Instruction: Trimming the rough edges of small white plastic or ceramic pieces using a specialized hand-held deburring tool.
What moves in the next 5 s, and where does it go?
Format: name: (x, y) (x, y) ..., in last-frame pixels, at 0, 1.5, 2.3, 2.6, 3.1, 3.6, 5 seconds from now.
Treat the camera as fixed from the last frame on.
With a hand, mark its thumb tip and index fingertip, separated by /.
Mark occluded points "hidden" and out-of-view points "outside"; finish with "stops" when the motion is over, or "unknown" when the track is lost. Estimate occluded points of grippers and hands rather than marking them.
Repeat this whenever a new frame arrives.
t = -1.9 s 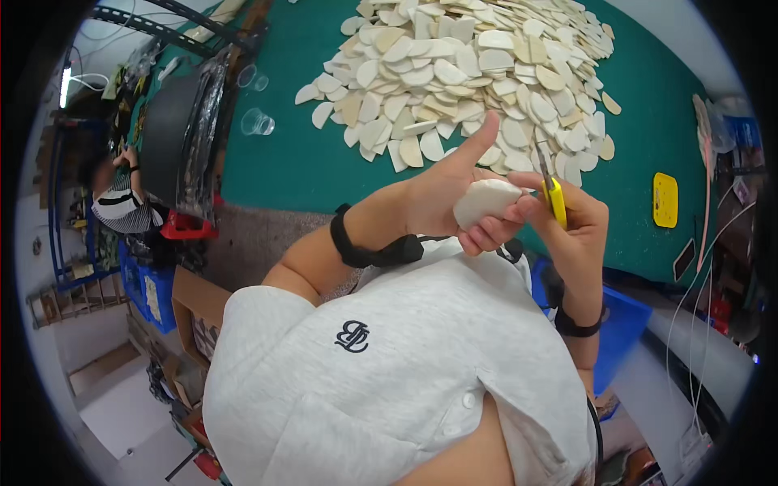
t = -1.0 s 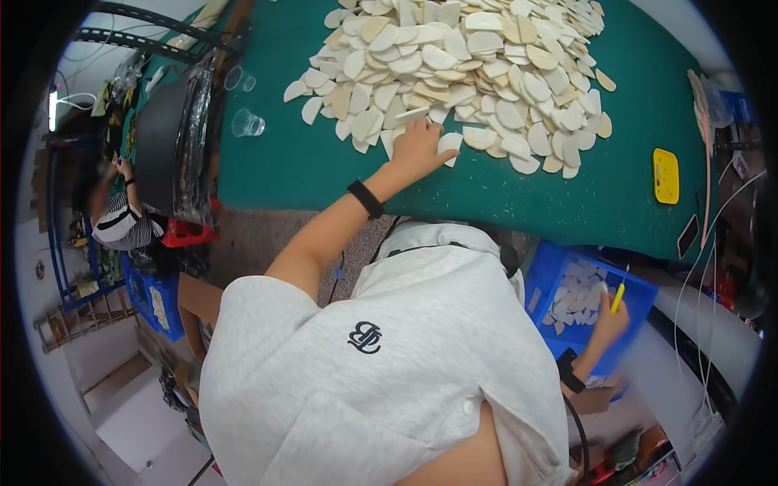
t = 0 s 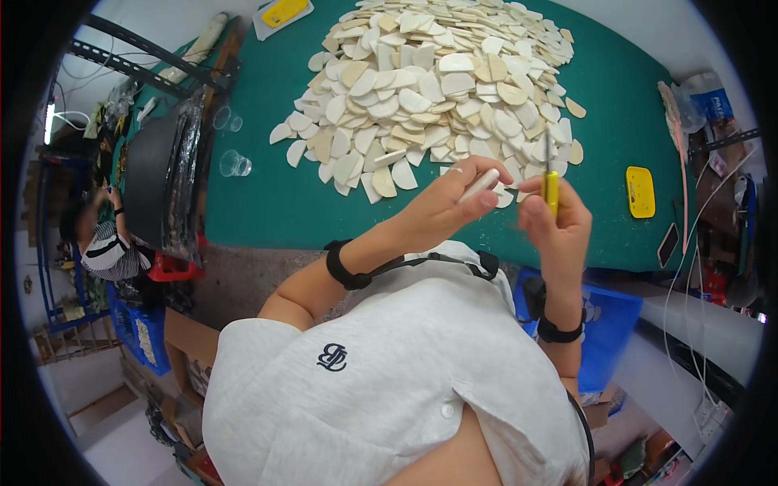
yellow-handled deburring tool: (551, 182) (501, 198) (496, 202) (519, 193) (494, 210) (493, 208) (529, 190)
white half-oval piece: (479, 187) (449, 184) (444, 190) (439, 196) (449, 186) (445, 191) (433, 186)
left hand: (500, 202)/(506, 179) (482, 185)/(463, 186) (478, 188)/(458, 189) (450, 169)/(458, 180) (477, 192)/(464, 184) (476, 190)/(462, 188) (433, 137)/(452, 188)
right hand: (521, 195)/(523, 190) (502, 218)/(513, 186) (498, 219)/(508, 190) (517, 207)/(525, 183) (495, 227)/(504, 196) (496, 225)/(505, 196) (526, 204)/(534, 187)

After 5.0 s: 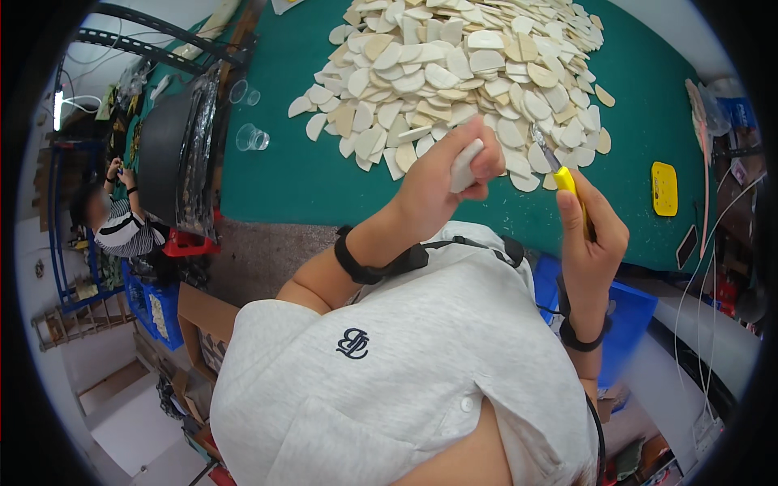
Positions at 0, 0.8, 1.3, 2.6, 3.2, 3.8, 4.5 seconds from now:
yellow-handled deburring tool: (563, 177) (530, 194) (571, 163) (605, 275) (630, 305) (645, 278) (631, 305)
white half-oval piece: (464, 166) (485, 162) (488, 166) (560, 265) hidden hidden hidden
white half-oval piece: (415, 132) (415, 132) (415, 132) (415, 132) (466, 135) (633, 301) (634, 306)
left hand: (464, 114)/(482, 169) (515, 168)/(499, 169) (501, 167)/(516, 179) (551, 232)/(536, 224) (468, 143)/(462, 129) (622, 313)/(646, 263) (635, 302)/(625, 276)
right hand: (559, 192)/(567, 174) (528, 211)/(538, 181) (557, 183)/(568, 163) (583, 266)/(588, 260) (617, 302)/(621, 301) (622, 280)/(614, 278) (627, 315)/(641, 295)

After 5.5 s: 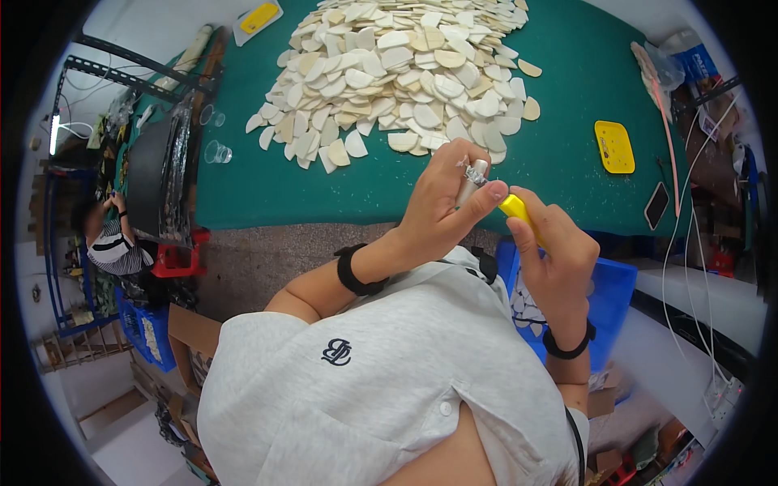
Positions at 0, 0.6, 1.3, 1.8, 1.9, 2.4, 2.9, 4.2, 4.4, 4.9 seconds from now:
yellow-handled deburring tool: (511, 204) (506, 207) (501, 210) (505, 204) (497, 208) (491, 208) (488, 208) (517, 197) (501, 202) (499, 208)
white half-oval piece: (472, 181) (465, 186) (452, 199) (441, 183) (446, 176) (441, 177) (437, 180) (450, 162) (463, 174) (456, 185)
left hand: (500, 188)/(483, 178) (491, 189)/(476, 183) (489, 194)/(468, 189) (454, 159)/(460, 176) (468, 172)/(463, 181) (469, 179)/(458, 183) (469, 183)/(457, 184) (475, 170)/(460, 166) (489, 187)/(470, 175) (485, 190)/(466, 181)

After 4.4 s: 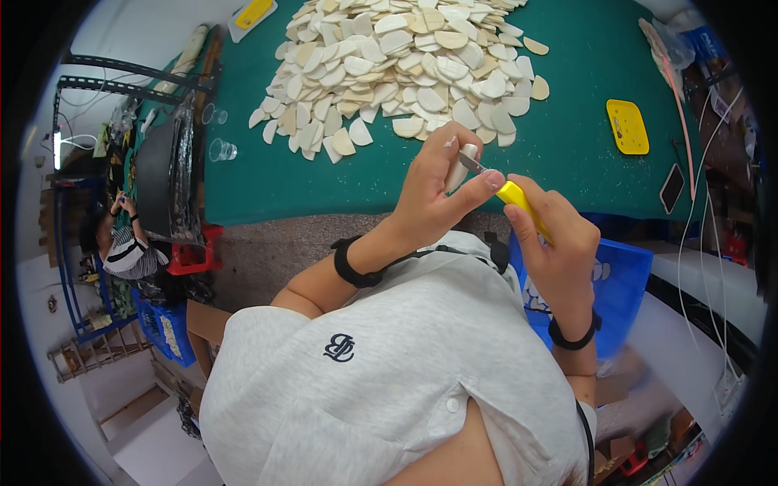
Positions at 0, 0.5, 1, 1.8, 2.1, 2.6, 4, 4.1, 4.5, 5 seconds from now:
yellow-handled deburring tool: (508, 192) (506, 198) (504, 197) (504, 198) (503, 199) (547, 178) (579, 222) (581, 227) (585, 227) (592, 272)
white half-oval piece: (461, 168) (456, 176) (455, 179) (455, 176) (454, 180) (449, 182) (516, 222) (517, 222) (520, 219) hidden
left hand: (494, 176)/(475, 163) (490, 179)/(470, 170) (488, 180)/(469, 177) (493, 178)/(467, 175) (490, 182)/(465, 175) (452, 151)/(463, 183) (521, 202)/(526, 207) (522, 204)/(527, 205) (525, 198)/(528, 204) (387, 148)/(384, 129)
right hand: (509, 207)/(518, 179) (506, 214)/(515, 183) (507, 213)/(517, 183) (505, 213)/(513, 186) (506, 214)/(513, 187) (547, 191)/(553, 171) (539, 220)/(551, 200) (539, 222)/(552, 204) (545, 215)/(556, 206) (583, 272)/(590, 271)

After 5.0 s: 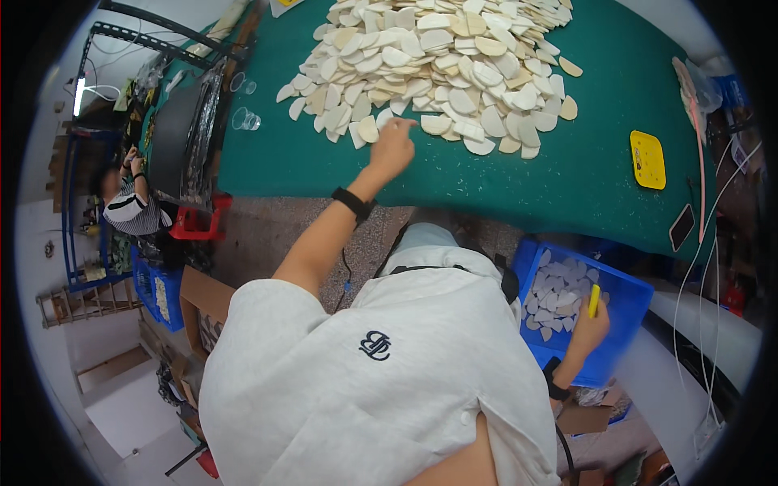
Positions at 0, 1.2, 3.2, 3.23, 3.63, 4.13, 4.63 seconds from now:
yellow-handled deburring tool: (594, 295) (446, 107) (411, 112) (410, 112) (409, 113) (422, 107) (434, 102)
white half-oval piece: (385, 119) (313, 118) (316, 68) stops
left hand: (412, 141)/(412, 123) (376, 121)/(391, 127) (382, 95)/(388, 101) (381, 95)/(387, 101) (383, 97)/(384, 103) (385, 101)/(382, 107) (369, 85)/(382, 107)
right hand: (586, 294)/(592, 294) (414, 124)/(429, 110) (415, 126)/(416, 96) stops

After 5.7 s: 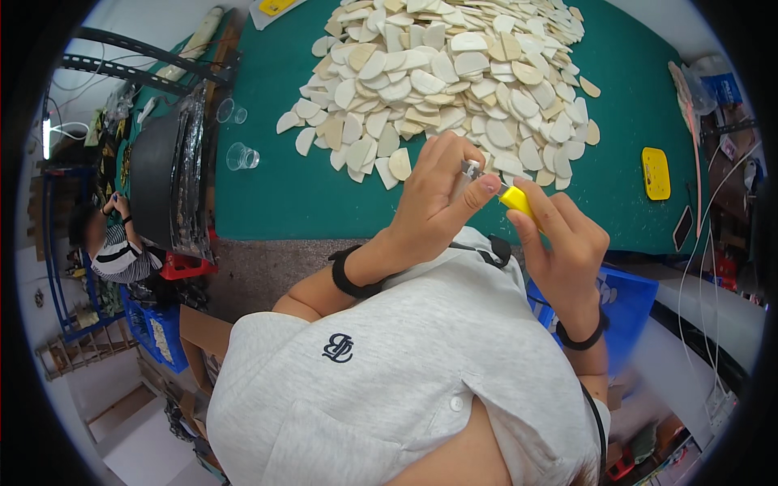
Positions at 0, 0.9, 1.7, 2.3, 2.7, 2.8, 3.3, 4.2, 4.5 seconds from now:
yellow-handled deburring tool: hidden (560, 192) (549, 255) (597, 296) (625, 295) (639, 291) (598, 287) (604, 263) (626, 269)
white half-oval piece: (467, 175) (453, 187) (515, 225) (578, 277) (591, 298) (588, 307) (570, 292) hidden hidden
cream half-oval piece: (400, 164) (400, 164) (400, 164) (400, 164) (400, 164) (400, 164) (400, 164) (483, 157) (620, 283)
left hand: (496, 182)/(478, 173) (455, 154)/(470, 185) (536, 248)/(524, 229) (599, 295)/(578, 277) (605, 294)/(593, 298) (601, 290)/(595, 304) (588, 266)/(589, 280) (486, 162)/(474, 144) (611, 253)/(615, 238)

